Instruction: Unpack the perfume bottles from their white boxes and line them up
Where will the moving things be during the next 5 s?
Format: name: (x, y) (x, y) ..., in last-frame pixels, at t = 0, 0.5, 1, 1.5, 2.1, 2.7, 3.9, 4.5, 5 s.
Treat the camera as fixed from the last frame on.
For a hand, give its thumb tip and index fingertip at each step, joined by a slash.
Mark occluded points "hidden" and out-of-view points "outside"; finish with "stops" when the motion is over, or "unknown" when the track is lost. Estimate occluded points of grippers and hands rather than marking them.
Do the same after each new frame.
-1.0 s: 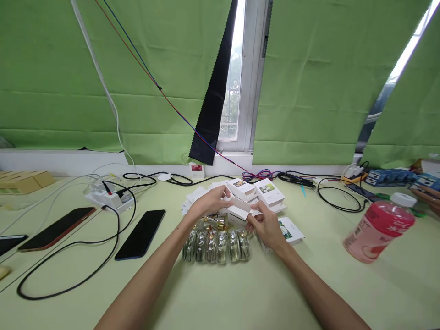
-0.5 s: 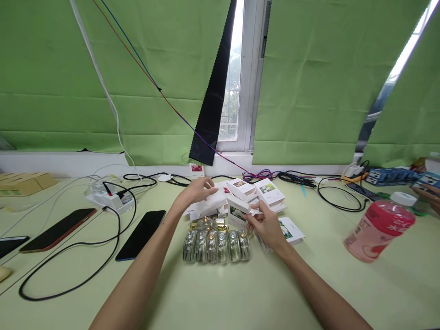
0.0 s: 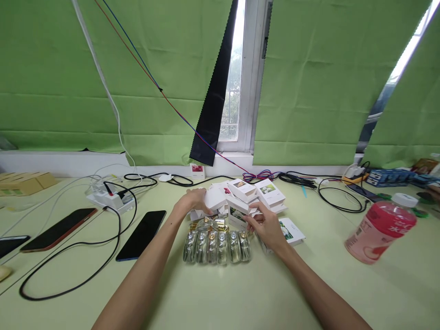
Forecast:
white perfume box: (217, 197) (217, 197) (217, 188) (224, 174) (234, 173) (234, 176) (241, 181) stops
left hand: (212, 215)/(208, 195) (210, 216)/(207, 198) (217, 202)/(211, 186) (229, 190)/(226, 179) (238, 179)/(242, 183) (236, 175)/(244, 182) (235, 175)/(239, 180) (235, 198)/(241, 175) (239, 188)/(240, 175)
right hand: (244, 215)/(249, 210) (243, 217)/(247, 209) (245, 215)/(248, 201) (248, 212)/(246, 203) (258, 206)/(258, 200) (249, 175)/(249, 174) (244, 172)/(248, 170) (247, 175)/(252, 171) (249, 168)/(254, 165)

